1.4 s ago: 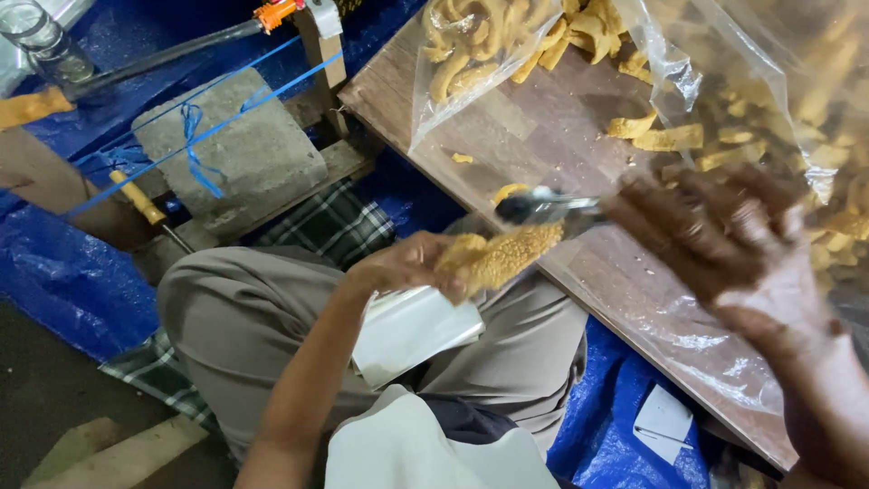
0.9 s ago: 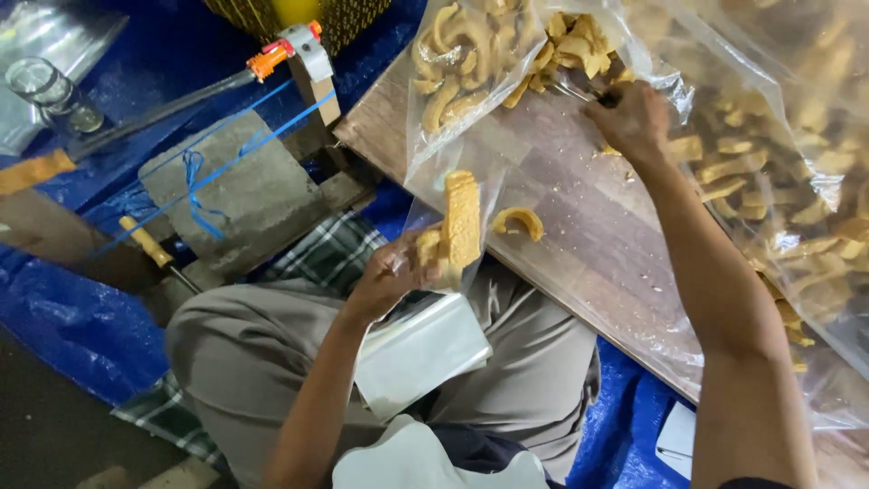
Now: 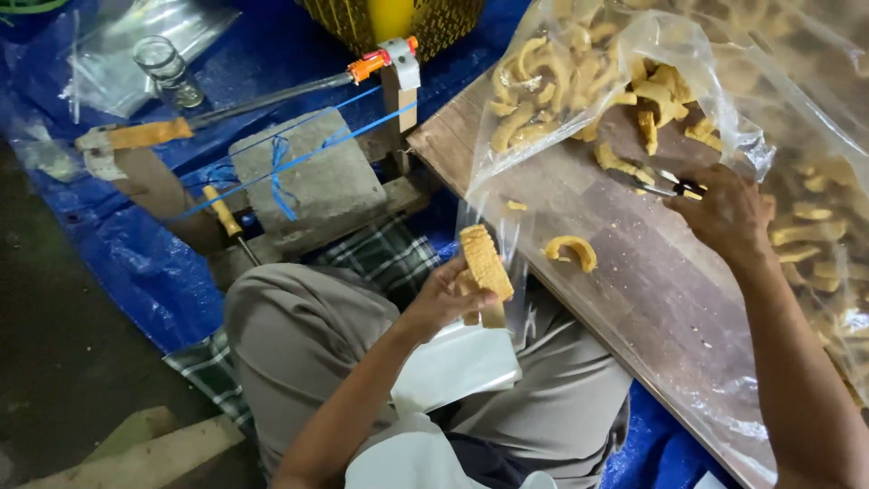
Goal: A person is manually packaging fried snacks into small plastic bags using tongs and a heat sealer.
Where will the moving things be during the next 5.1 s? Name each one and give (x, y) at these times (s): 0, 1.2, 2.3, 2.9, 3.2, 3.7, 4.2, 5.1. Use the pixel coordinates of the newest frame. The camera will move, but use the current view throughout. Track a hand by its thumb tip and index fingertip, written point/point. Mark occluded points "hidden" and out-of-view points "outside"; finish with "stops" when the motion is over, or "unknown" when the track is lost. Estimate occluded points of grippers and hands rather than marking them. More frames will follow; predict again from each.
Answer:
metal tongs: (665, 185) (668, 146) (674, 257) (649, 242) stops
small clear plastic bag: (485, 265) (507, 252) (498, 256) (486, 250) (441, 242) (354, 217) (290, 189) (255, 155)
left hand: (491, 302)/(496, 266) (514, 285)/(507, 247) (501, 292)/(494, 250) (490, 277)/(479, 220) (444, 222)/(444, 189) (297, 162)/(320, 170) (243, 158)/(225, 115) (193, 121)/(182, 153)
right hand: (669, 203)/(680, 182) (702, 167)/(694, 151) (685, 272)/(711, 227) (531, 215)/(519, 221) (461, 205)/(462, 204) (405, 150)/(401, 170) (327, 163)/(326, 133) (283, 103)/(286, 112)

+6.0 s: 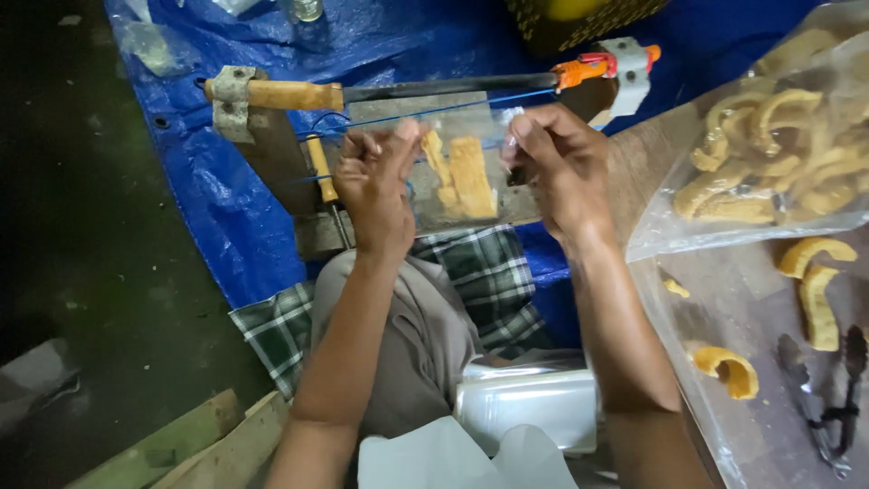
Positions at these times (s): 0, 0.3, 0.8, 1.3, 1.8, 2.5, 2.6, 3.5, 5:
metal tongs: (828, 401) (828, 401) (828, 401) (828, 401) (828, 401) (828, 401) (828, 401) outside outside
small clear plastic bag: (459, 166) (562, 304) hidden hidden hidden hidden hidden hidden hidden
small clear plastic bag: hidden hidden hidden (616, 438) (699, 451) (697, 434) (665, 373) (636, 329) (667, 321)
C-shaped fried snack: (725, 368) (725, 368) (725, 368) (725, 368) (725, 368) (725, 368) (725, 368) (836, 365) (700, 300)
long fried snack strip: (819, 307) (819, 307) (819, 307) (819, 307) (819, 307) (819, 307) (819, 307) (819, 307) outside
left hand: (402, 137)/(376, 157) (509, 286)/(507, 288) (567, 429)/(596, 405) (621, 449)/(618, 451) (621, 431)/(615, 404) (623, 384)/(617, 377) (609, 362)/(607, 350) (580, 320)/(587, 314) (627, 325)/(632, 316)
right hand: (522, 125)/(516, 133) (578, 236)/(563, 251) (795, 291)/(800, 261) (641, 453)/(647, 427) outside outside outside outside outside

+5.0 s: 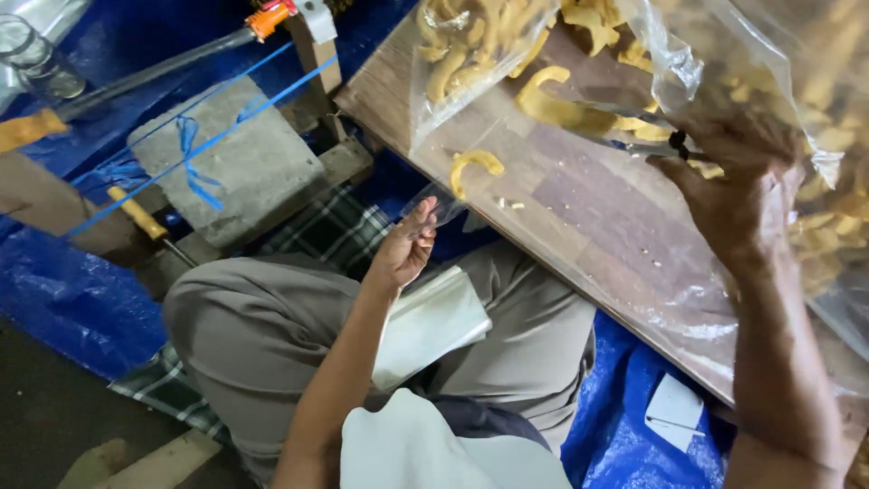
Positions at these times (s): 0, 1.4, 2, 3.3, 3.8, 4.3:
metal tongs: (649, 136) (578, 184) (582, 74) (690, 188) (682, 176) (695, 173)
small clear plastic bag: (451, 193) (455, 212) (431, 175) (489, 258) (488, 253) (490, 247)
C-shaped fried snack: (472, 167) (429, 218) (413, 201) (452, 274) stops
long fried snack strip: (577, 117) (476, 207) (430, 163) (502, 252) (494, 238) (494, 233)
curved fried snack: (542, 80) (542, 80) (534, 81) (475, 273) (470, 264) (474, 257)
left hand: (420, 209)/(431, 203) (408, 220)/(422, 197) (383, 204)/(405, 187) (464, 310)/(479, 271) (482, 298)/(487, 256) (486, 285)/(487, 253)
right hand: (652, 159)/(676, 124) (612, 191)/(601, 152) (604, 80)/(595, 57) (746, 175)/(756, 182) (720, 170)/(714, 163) (735, 172)/(732, 169)

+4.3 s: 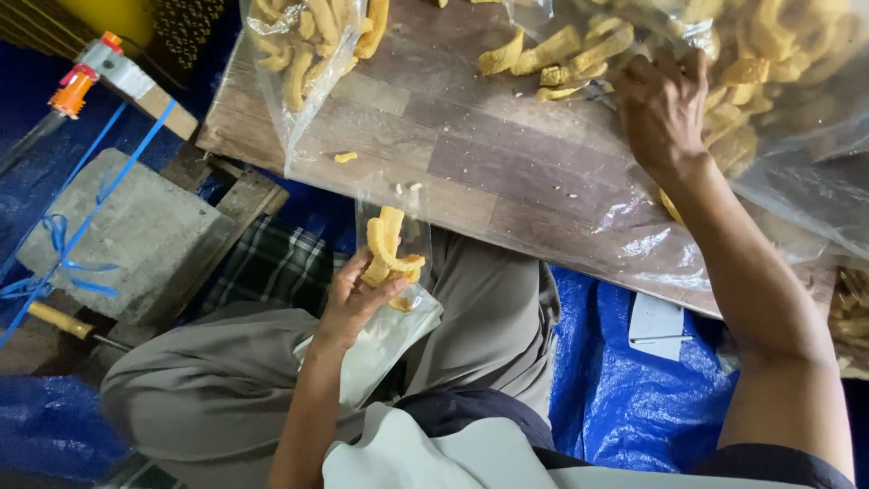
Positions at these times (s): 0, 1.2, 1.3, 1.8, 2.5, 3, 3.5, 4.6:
metal tongs: (599, 90) (525, 121) (522, 127) (522, 139) stops
small clear plastic bag: (392, 244) (327, 185) (328, 185) (305, 231) (193, 270) (39, 272) outside outside
ridged fried snack strip: (565, 90) (317, 156) (319, 157) hidden hidden hidden hidden hidden
left hand: (398, 286)/(394, 250) (350, 236)/(331, 193) (354, 240)/(327, 185) (273, 239)/(256, 176) (102, 224)/(118, 223) outside outside outside
right hand: (627, 80)/(622, 77) (525, 156)/(532, 109) (513, 166)/(531, 115) (306, 182)/(303, 175) (179, 186)/(195, 195) (53, 179)/(50, 152) outside outside

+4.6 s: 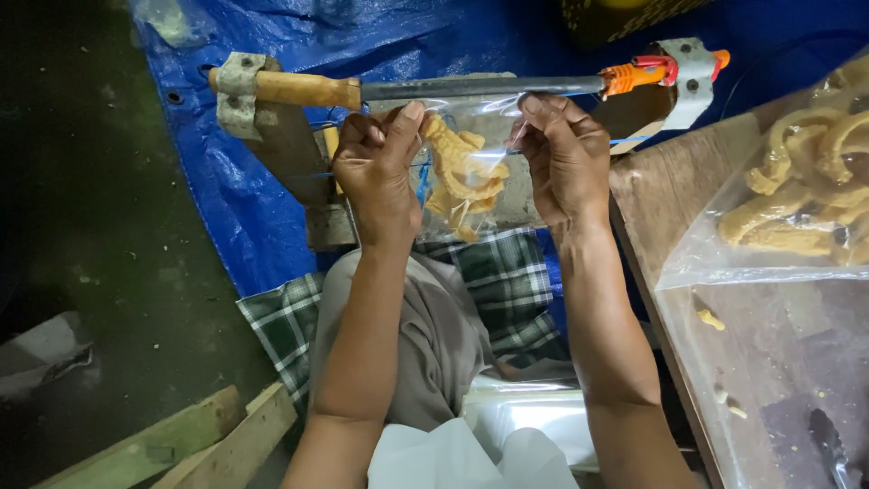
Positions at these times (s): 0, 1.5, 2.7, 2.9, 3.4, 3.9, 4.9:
small clear plastic bag: hidden hidden outside outside outside outside (772, 355)
large clear bag of snacks: (794, 183) (794, 183) (794, 183) (794, 183) (794, 183) (794, 183) outside
left hand: (413, 104)/(382, 139) outside/(647, 471) outside outside outside outside (718, 363)/(721, 362)
right hand: (530, 105)/(529, 106) (858, 342)/(838, 321) outside outside outside outside unknown

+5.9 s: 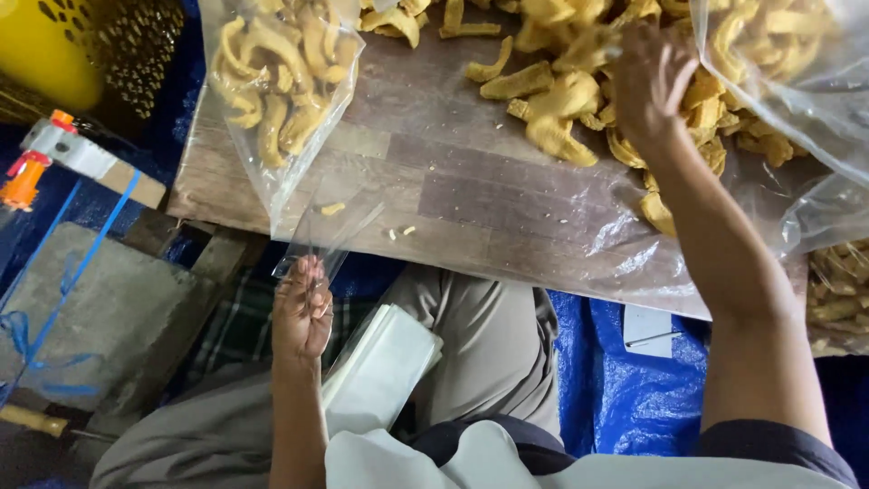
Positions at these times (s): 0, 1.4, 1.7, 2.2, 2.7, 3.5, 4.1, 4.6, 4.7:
metal tongs: (600, 49) (640, 139) (629, 77) (737, 150) (677, 164) (670, 139) (500, 186) (469, 181) (524, 157)
small clear plastic bag: (330, 224) (340, 221) (342, 215) (376, 211) (378, 214) (369, 220) (365, 229) (378, 205) (378, 191)
pair of fried snack strips: hidden hidden hidden hidden hidden (605, 101) (437, 170) (395, 167) (384, 178)
left hand: (300, 271)/(312, 265) (325, 279)/(325, 263) (320, 277)/(326, 261) (338, 264)/(349, 259) (338, 266)/(349, 260) (345, 265)/(351, 250) (342, 261)/(357, 243) (361, 265)/(372, 240) (363, 265)/(366, 241)
right hand: (643, 41)/(626, 32) (614, 145)/(657, 129) (624, 103)/(649, 66) (710, 175)/(753, 133) (663, 175)/(698, 144) (683, 151)/(698, 129) (594, 124)/(577, 116) (608, 109)/(567, 103) (602, 116)/(592, 103)

